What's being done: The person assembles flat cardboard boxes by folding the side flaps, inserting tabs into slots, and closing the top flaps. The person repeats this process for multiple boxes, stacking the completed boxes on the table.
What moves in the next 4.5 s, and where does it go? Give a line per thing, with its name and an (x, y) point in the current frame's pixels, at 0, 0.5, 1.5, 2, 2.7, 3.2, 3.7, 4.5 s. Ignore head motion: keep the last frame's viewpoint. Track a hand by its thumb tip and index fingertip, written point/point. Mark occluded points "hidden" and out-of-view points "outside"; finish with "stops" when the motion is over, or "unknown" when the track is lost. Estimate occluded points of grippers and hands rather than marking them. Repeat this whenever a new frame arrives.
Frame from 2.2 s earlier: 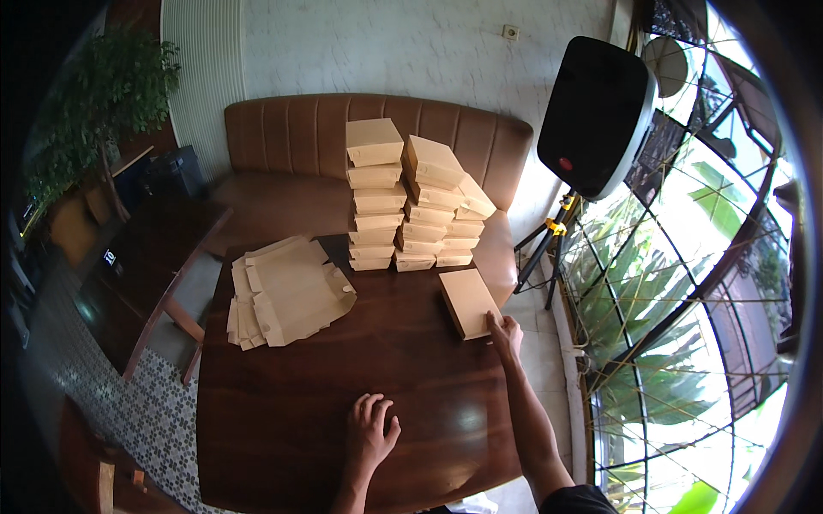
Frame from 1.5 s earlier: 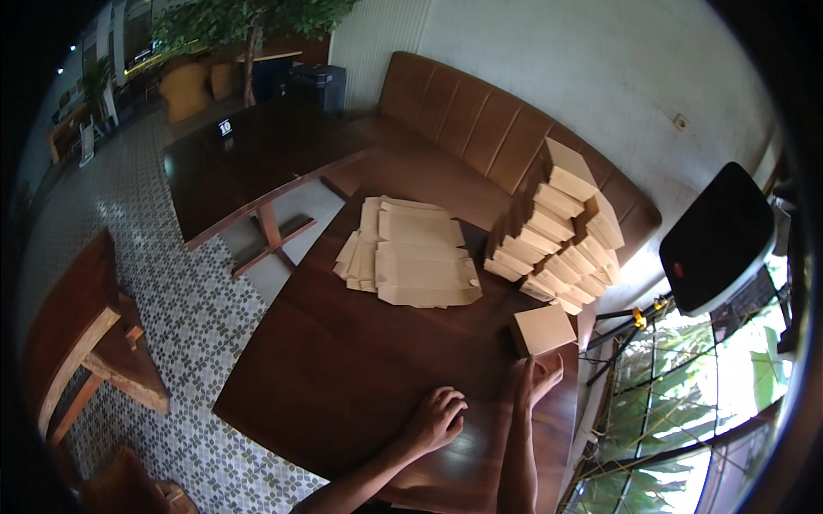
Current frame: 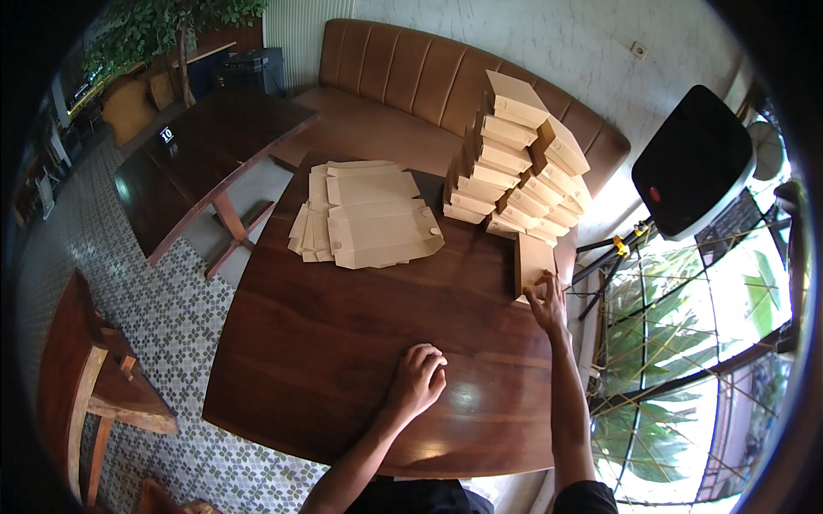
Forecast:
unfolded cardboard box blank: (381, 218) (381, 218) (383, 246) (430, 363) (422, 371) (415, 379) (412, 386) (423, 386)
left hand: (443, 371)/(444, 362) (384, 316)/(385, 306) (346, 296)/(347, 291) (372, 321)/(363, 300) (456, 287)/(451, 279) (456, 305)/(449, 305) (445, 325)/(441, 317) (458, 329)/(459, 322)
right hand: (525, 290)/(539, 282) (464, 275)/(467, 251) (413, 293)/(403, 287) (438, 442)/(420, 426) (471, 318)/(478, 312) (468, 323)/(475, 317) (466, 331)/(470, 331) (473, 327)/(469, 329)

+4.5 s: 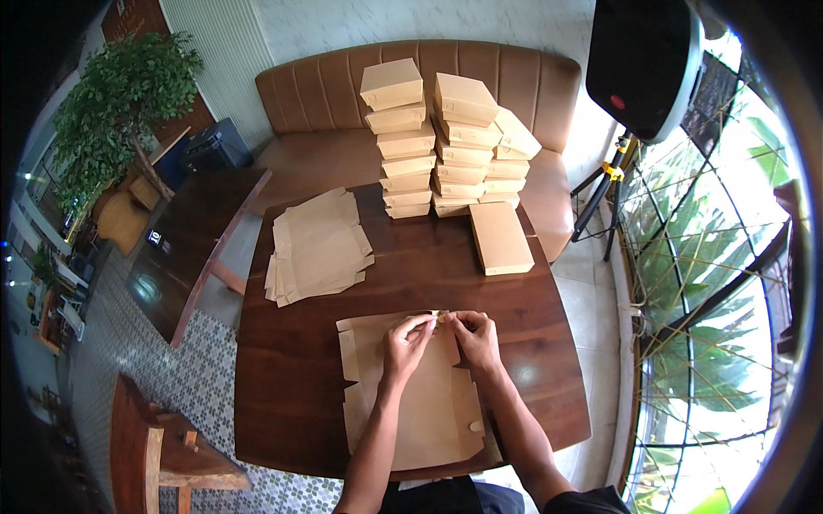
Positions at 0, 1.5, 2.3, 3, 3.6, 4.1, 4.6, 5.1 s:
left hand: (431, 324)/(432, 316) (435, 321)/(435, 317) (435, 319)/(435, 315) (435, 320)/(435, 312) (447, 331)/(441, 312) (444, 330)/(436, 309) (444, 323)/(441, 310) (397, 331)/(398, 327)

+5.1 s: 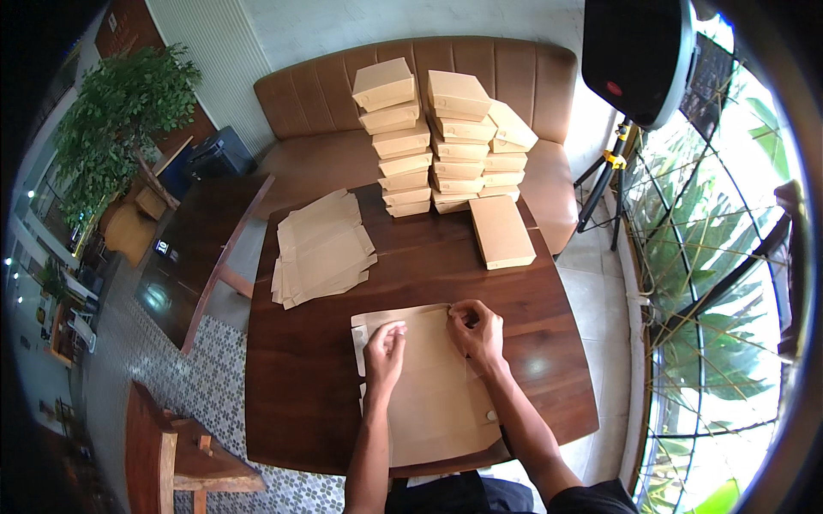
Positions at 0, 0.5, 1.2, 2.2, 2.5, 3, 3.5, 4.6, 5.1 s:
unfolded cardboard box blank: (424, 382) (424, 377) (420, 390) (420, 383) (419, 383) (419, 379) (424, 385) (414, 405) (422, 399)
left hand: (402, 328)/(402, 324) (440, 317)/(440, 304) (427, 312)/(438, 308) (429, 309)/(435, 302) (430, 307)/(435, 296) (367, 349)/(356, 344) (405, 372)/(388, 346) (373, 366)/(354, 346) (371, 365)/(369, 341)
right hand: (453, 312)/(458, 309) (452, 308)/(457, 304) (441, 324)/(442, 316) (438, 319)/(443, 310) (439, 322)/(444, 309) (420, 333)/(418, 319) (386, 370)/(375, 343) (394, 369)/(386, 338) (394, 334)/(382, 318)

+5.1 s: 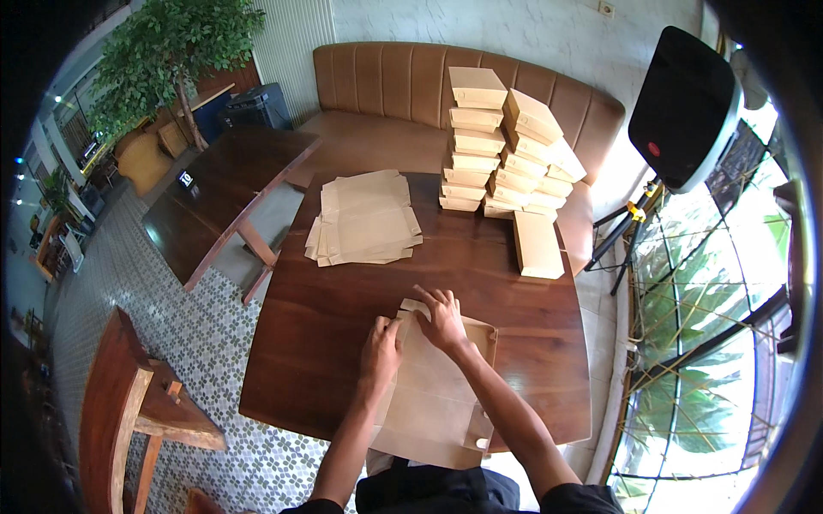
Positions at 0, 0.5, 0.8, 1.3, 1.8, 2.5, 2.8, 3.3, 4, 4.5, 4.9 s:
unfolded cardboard box blank: (435, 382) (437, 389) (438, 391) (443, 385) (442, 380) (443, 350) (443, 350) (445, 348) (444, 344) stops
left hand: (391, 340)/(397, 316) (402, 343)/(417, 320) (405, 344)/(413, 323) (411, 342)/(412, 322) (379, 374)/(371, 364) (446, 407)/(423, 373) (444, 412)/(423, 379) (435, 388)/(411, 365) (409, 437)/(383, 408) (433, 438)/(418, 408) (435, 414)/(429, 397)
right hand: (423, 315)/(415, 296) (428, 318)/(424, 306) (426, 309)/(430, 301) (429, 305)/(428, 304) (434, 314)/(443, 288) (432, 354)/(425, 329) (427, 367)/(430, 336) (425, 367)/(432, 330) (433, 346)/(440, 321) (436, 362)/(441, 337) (513, 384)/(516, 376)

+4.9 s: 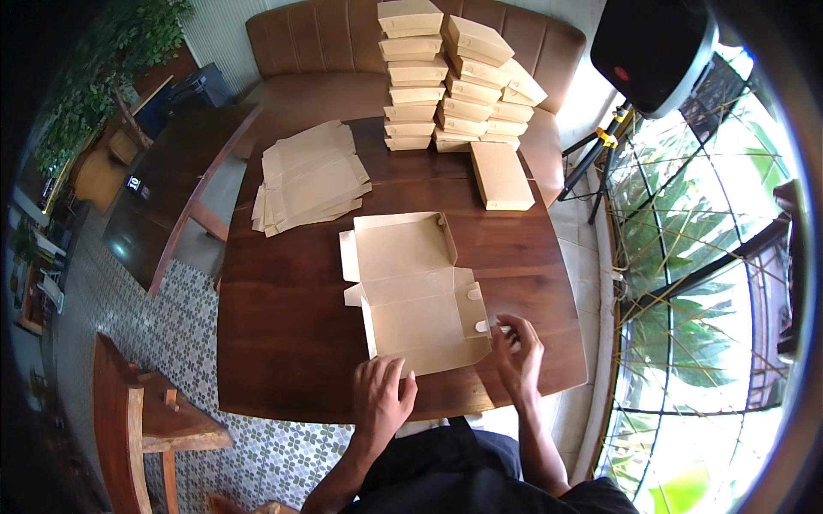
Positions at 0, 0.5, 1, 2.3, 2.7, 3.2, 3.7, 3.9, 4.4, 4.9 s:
unfolded cardboard box blank: (414, 293) (424, 283) (418, 283) (424, 280) (408, 283) (408, 281) (410, 280) (413, 294) (415, 312) (415, 314)
left hand: (413, 377)/(403, 359) (466, 369)/(460, 342) (471, 350)/(478, 309) (450, 352)/(471, 316) (440, 341)/(450, 299) (450, 305)/(455, 276) (450, 307)/(456, 275) (453, 318)/(457, 294) (451, 312)/(454, 284) (453, 321)/(453, 295)
right hand: (493, 333)/(495, 323) (493, 343)/(506, 329) (477, 358)/(483, 325) (513, 316)/(518, 300) (460, 335)/(460, 316) (463, 312)/(462, 292) (472, 315)/(473, 295) (474, 278)/(477, 265) (455, 310)/(469, 281) (469, 324)/(468, 303)

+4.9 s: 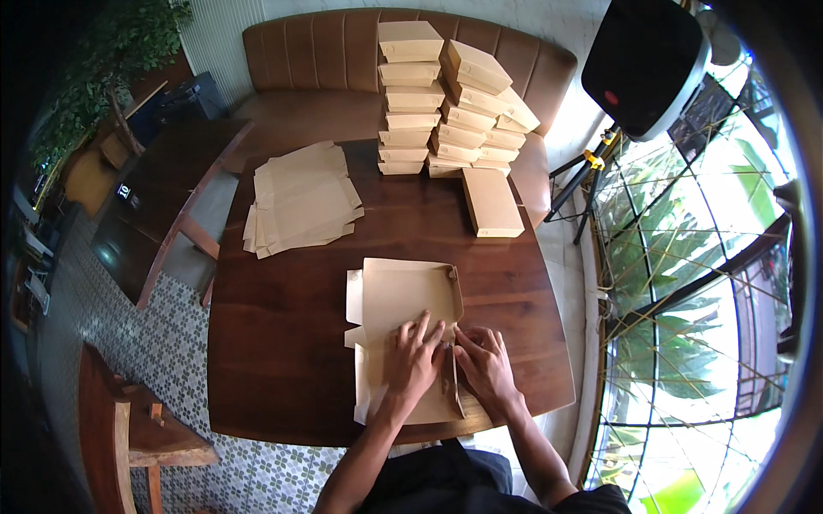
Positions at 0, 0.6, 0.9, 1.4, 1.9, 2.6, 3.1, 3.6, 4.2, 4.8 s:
unfolded cardboard box blank: (406, 339) (405, 340) (406, 340) (413, 336) (423, 342) (425, 344) (431, 348) (435, 350) (438, 355) (439, 347)
left hand: (443, 346)/(443, 321) (444, 353)/(449, 324) (421, 346)/(418, 316) (342, 322)/(353, 334) (408, 364)/(396, 336) (392, 355)/(388, 338) (375, 303)/(369, 293) (388, 312)/(382, 296) (396, 321)/(387, 307) (384, 306)/(374, 300)
right hand: (460, 349)/(458, 328) (462, 357)/(458, 340) (478, 340)/(469, 334) (366, 435)/(358, 396) (401, 415)/(398, 404) (359, 312)/(364, 296) (390, 301)/(378, 279) (393, 300)/(374, 274) (392, 313)/(386, 299) (401, 305)/(392, 271)

